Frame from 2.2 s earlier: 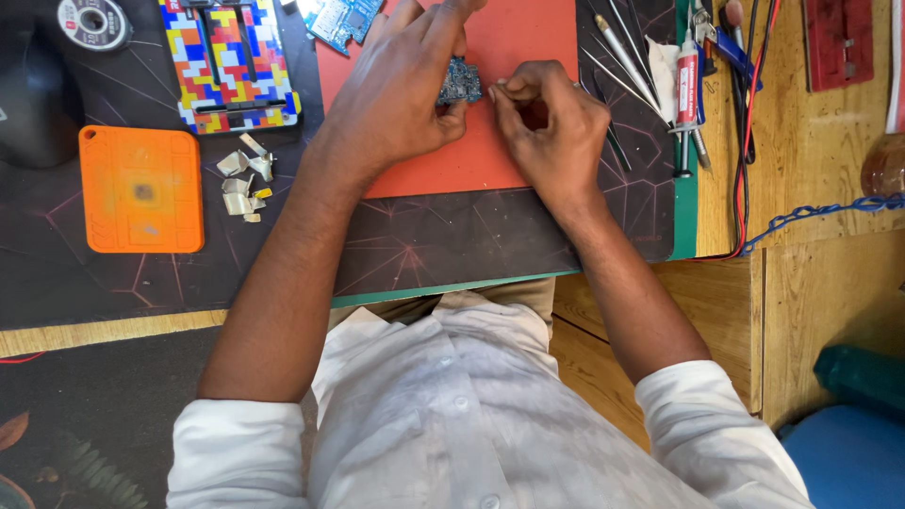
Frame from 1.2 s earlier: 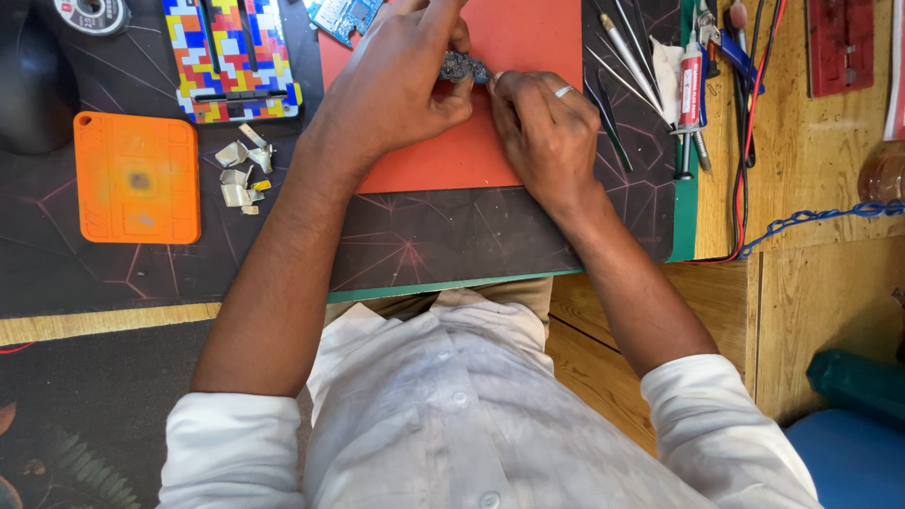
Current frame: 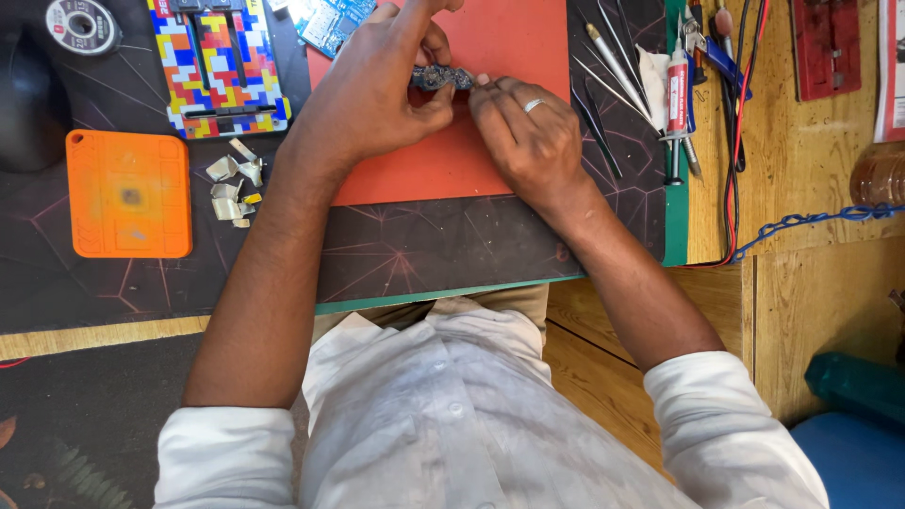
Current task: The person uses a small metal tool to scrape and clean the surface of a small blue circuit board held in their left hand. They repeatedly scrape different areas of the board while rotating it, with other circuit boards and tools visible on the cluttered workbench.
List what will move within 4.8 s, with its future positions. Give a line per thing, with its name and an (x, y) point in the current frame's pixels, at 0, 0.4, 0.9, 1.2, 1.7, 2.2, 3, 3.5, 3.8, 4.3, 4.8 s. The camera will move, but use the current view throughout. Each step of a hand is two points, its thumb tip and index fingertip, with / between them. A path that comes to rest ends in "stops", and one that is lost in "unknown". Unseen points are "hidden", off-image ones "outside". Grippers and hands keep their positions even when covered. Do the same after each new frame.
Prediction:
small thin metal scraping blade: (471, 82) (472, 71) (473, 62) (475, 60) (489, 66) (474, 82) (469, 73) (471, 74) (472, 74) (559, 33) (557, 28)
left hand: (446, 91)/(453, 6) (443, 112)/(465, 18) (441, 112)/outside (443, 109)/(458, 8) (443, 110)/(458, 10) (438, 111)/(454, 15) (440, 106)/(443, 38) (434, 101)/(436, 48) (439, 102)/(439, 45) (475, 64)/(466, 41) (510, 14)/(503, 1)
right hand: (485, 94)/(484, 91) (481, 73)/(504, 72) (486, 67)/(511, 64) (489, 64)/(513, 63) (493, 67)/(516, 66) (484, 80)/(503, 72) (480, 80)/(493, 74) (484, 81)/(489, 73) (483, 75)/(497, 73) (567, 38)/(600, 29) (566, 39)/(595, 25)

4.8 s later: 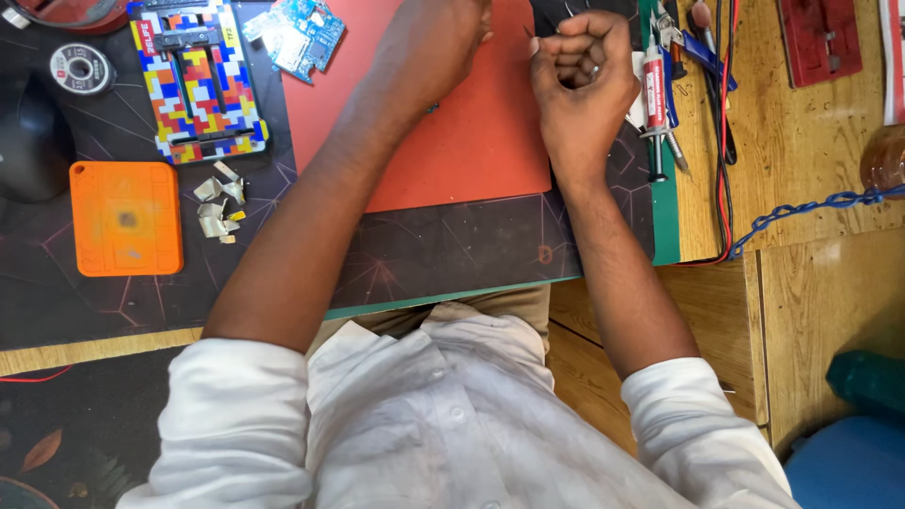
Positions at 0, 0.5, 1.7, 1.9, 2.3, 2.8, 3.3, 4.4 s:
small blue circuit board: (433, 106) (433, 106) (433, 106) (433, 106) (433, 106) (425, 89) (411, 85) (410, 94)
small thin metal scraping blade: (529, 34) (516, 47) (485, 70) (485, 70) (451, 109) (435, 118) (433, 126) (431, 118)
left hand: (485, 23)/(476, 10) (348, 105)/(342, 99) (312, 116)/(341, 91) (317, 112)/(341, 79) (391, 131)/(387, 61) (409, 116)/(418, 61) (421, 131)/(417, 48) (425, 130)/(414, 72)
right hand: (540, 44)/(566, 29) (529, 53)/(554, 37) (498, 76)/(518, 60) (499, 76)/(518, 59) (460, 111)/(475, 103) (445, 120)/(459, 124) (447, 127)/(460, 141) (447, 139)/(446, 135)

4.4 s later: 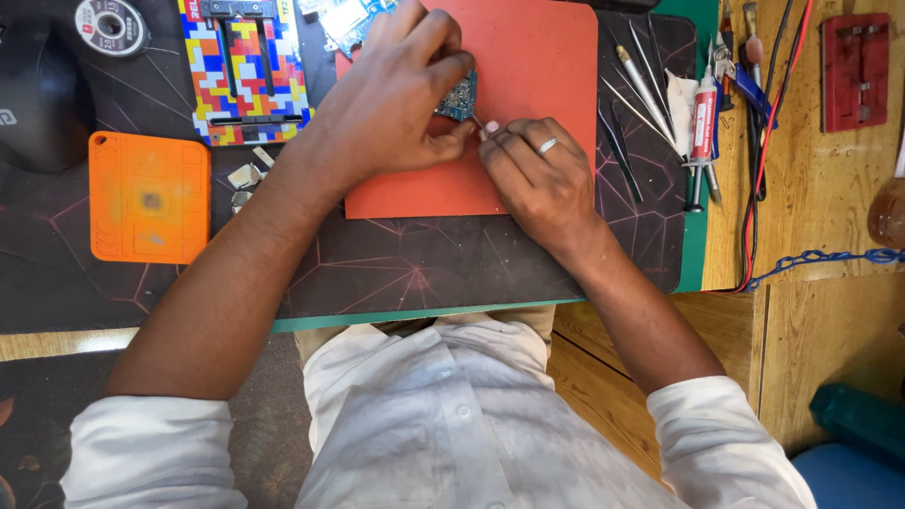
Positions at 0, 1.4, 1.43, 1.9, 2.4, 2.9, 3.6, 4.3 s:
right hand: (489, 146)/(491, 143) (490, 139)/(492, 140) (490, 139)/(492, 140) (490, 135)/(495, 138) (496, 147)/(491, 134) (499, 138)/(499, 128) (501, 124)/(515, 135) (498, 126)/(504, 132)

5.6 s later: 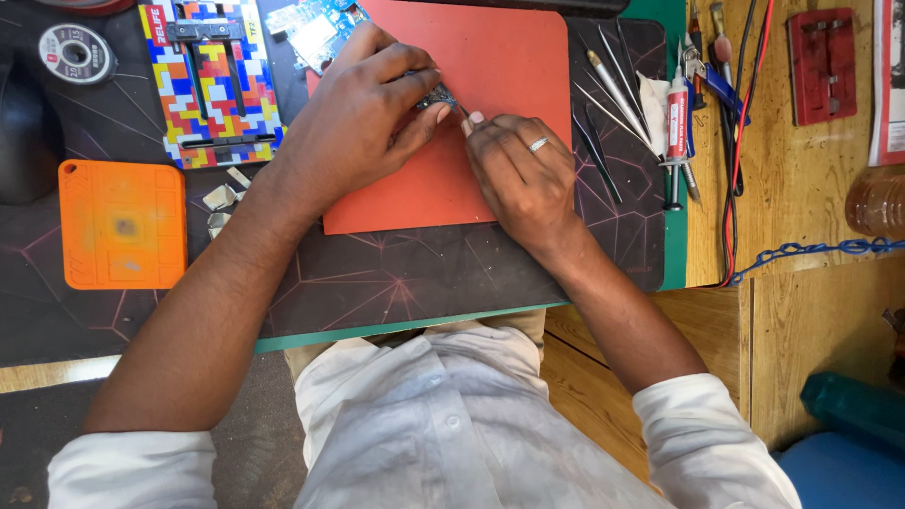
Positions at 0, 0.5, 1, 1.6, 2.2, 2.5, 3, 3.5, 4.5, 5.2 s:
small thin metal scraping blade: (461, 112) (460, 114) (466, 107) (455, 121) (487, 93) stops
left hand: (443, 115)/(440, 79) (442, 125)/(442, 79) (433, 137)/(453, 63) (443, 128)/(440, 108) (350, 124)/(347, 119) (338, 120)/(357, 111) (307, 102)/(323, 106) (318, 117)/(334, 111) (340, 135)/(350, 131) (342, 135)/(354, 123)
right hand: (471, 126)/(476, 138) (470, 126)/(476, 135) (478, 119)/(491, 126) (470, 122)/(487, 116) (503, 100)/(522, 95) stops

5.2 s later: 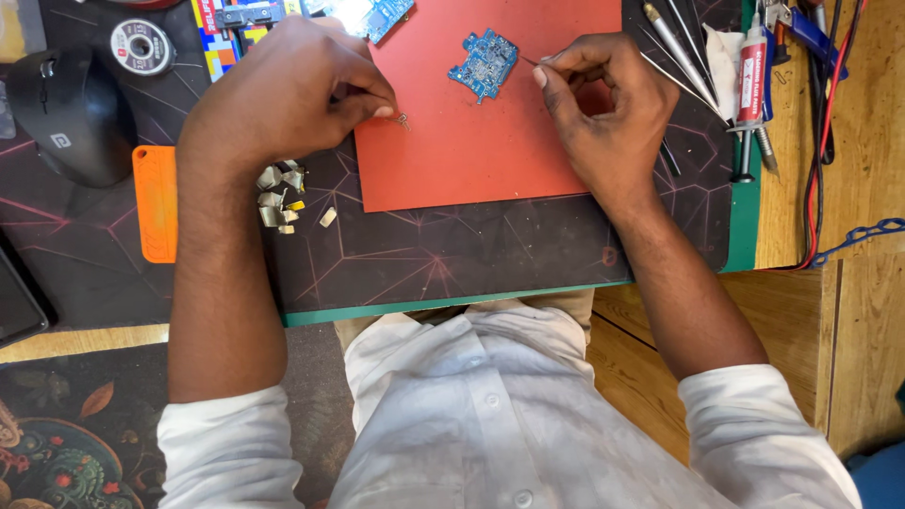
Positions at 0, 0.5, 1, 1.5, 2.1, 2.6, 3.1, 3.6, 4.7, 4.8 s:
small blue circuit board: (485, 65) (485, 65) (485, 65) (492, 73) (497, 66) (503, 70) (498, 78) (499, 87) stops
small thin metal scraping blade: (530, 61) (530, 60) (539, 62) (543, 64) (521, 81) (539, 69) (513, 77) (507, 84) stops
left hand: (378, 111)/(391, 98) (403, 136)/(386, 114) (465, 100)/(434, 51) (481, 100)/(476, 49) (497, 106)/(497, 41) (489, 103)/(503, 44) (492, 102)/(507, 52) (481, 105)/(509, 60) stops
right hand: (546, 67)/(566, 63) (547, 65)/(567, 61) (552, 65)/(564, 43) (558, 54)/(570, 48) (536, 84)/(531, 66) (554, 70)/(557, 68) (527, 86)/(523, 70) (520, 89)/(517, 76) (525, 88)/(518, 72) (519, 92)/(514, 79)

